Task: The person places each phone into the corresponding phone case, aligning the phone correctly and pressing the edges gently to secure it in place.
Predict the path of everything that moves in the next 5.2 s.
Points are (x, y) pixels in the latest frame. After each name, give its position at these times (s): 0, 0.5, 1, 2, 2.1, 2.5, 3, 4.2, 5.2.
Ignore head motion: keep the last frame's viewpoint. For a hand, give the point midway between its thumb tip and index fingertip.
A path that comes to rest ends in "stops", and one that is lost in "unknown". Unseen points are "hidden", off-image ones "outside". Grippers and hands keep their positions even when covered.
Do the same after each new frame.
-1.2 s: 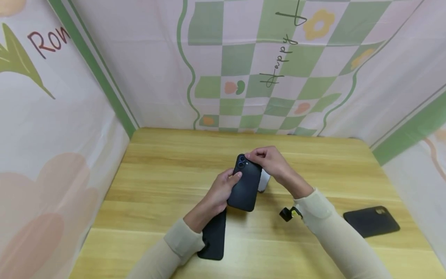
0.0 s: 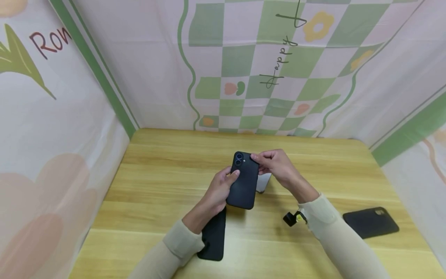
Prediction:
blue phone in black case: (242, 180) (245, 181) (244, 178) (241, 174) (241, 174) (241, 182) (236, 173) (237, 181) (238, 171)
left hand: (250, 168) (251, 170) (250, 169) (246, 167) (246, 168) (247, 170) (240, 161) (241, 169) (237, 160)
right hand: (260, 159) (261, 160) (261, 159) (259, 171) (258, 172) (258, 178) (257, 180) (264, 187) (265, 176)

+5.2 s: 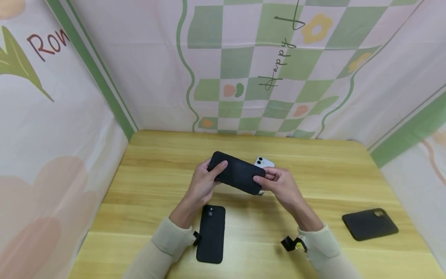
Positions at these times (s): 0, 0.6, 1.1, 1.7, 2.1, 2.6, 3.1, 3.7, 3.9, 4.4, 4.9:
blue phone in black case: (237, 173) (234, 166) (234, 167) (235, 169) (236, 168) (240, 165) (243, 171) (253, 202) (257, 212) (258, 228) (256, 233)
left hand: (236, 161) (232, 157) (232, 157) (232, 159) (234, 158) (243, 166) (246, 171) (259, 196) (263, 206) (265, 221) (261, 225)
right hand: (264, 177) (257, 177) (256, 180) (257, 181) (258, 181) (259, 180) (260, 192) (273, 197) (272, 206) (273, 223) (271, 225)

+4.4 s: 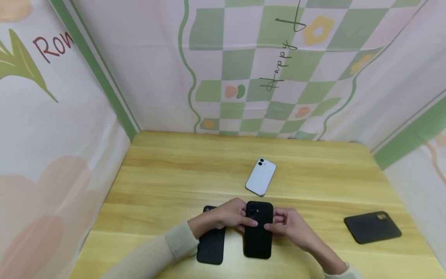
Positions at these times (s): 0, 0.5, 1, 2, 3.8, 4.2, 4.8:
black phone case: (373, 227) (373, 227) (373, 227) (373, 227) (363, 222) (360, 222) (361, 218)
left hand: (266, 223) (262, 227) (256, 230) (251, 221) (265, 187) (268, 186) (262, 184)
right hand: (274, 224) (272, 226) (271, 227) (273, 223) (371, 222) (368, 217) (367, 214)

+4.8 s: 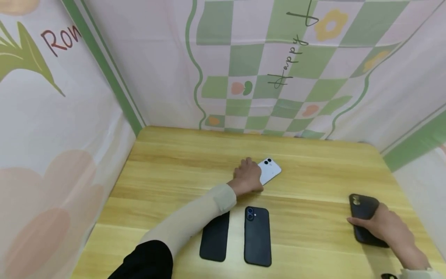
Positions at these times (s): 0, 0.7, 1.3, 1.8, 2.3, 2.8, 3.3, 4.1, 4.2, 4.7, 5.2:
black phone case: (369, 221) (367, 218) (365, 217) (363, 216) (343, 200) (324, 179) (300, 169) (277, 166) (275, 166) (267, 169) (265, 171)
left hand: (268, 183) (264, 182) (268, 177) (268, 168) (273, 169) (271, 163) (270, 164) (270, 160) (268, 158) (270, 161) (270, 162)
right hand: (375, 216) (378, 211) (376, 206) (373, 206) (354, 193) (336, 171) (311, 161) (288, 159) (286, 159) (278, 162) (277, 166)

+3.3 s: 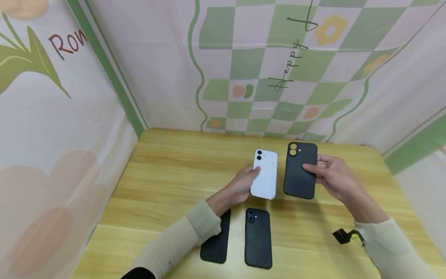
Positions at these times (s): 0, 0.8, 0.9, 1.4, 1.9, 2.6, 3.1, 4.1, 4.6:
black phone case: (300, 170) (278, 168) (275, 168) (268, 171) (266, 173) (264, 174) (262, 176) (266, 179) (266, 180)
right hand: (312, 163) (288, 161) (286, 161) (278, 164) (277, 168) (277, 169) (280, 154) (279, 157) (282, 159)

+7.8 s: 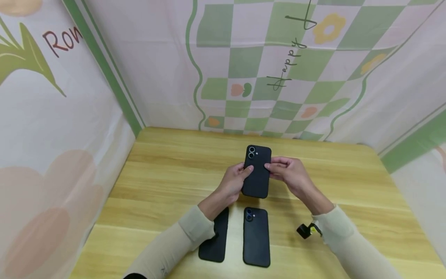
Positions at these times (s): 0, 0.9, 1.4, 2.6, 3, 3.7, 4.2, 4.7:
white phone: (256, 171) (251, 166) (252, 169) (245, 165) (250, 175) (247, 162) stops
black phone case: (256, 171) (251, 166) (252, 169) (245, 165) (250, 175) (247, 162) stops
left hand: (264, 164) (256, 158) (259, 162) (248, 153) (251, 162) (245, 153) stops
right hand: (276, 164) (269, 173) (270, 175) (271, 180) (278, 180) (273, 177) stops

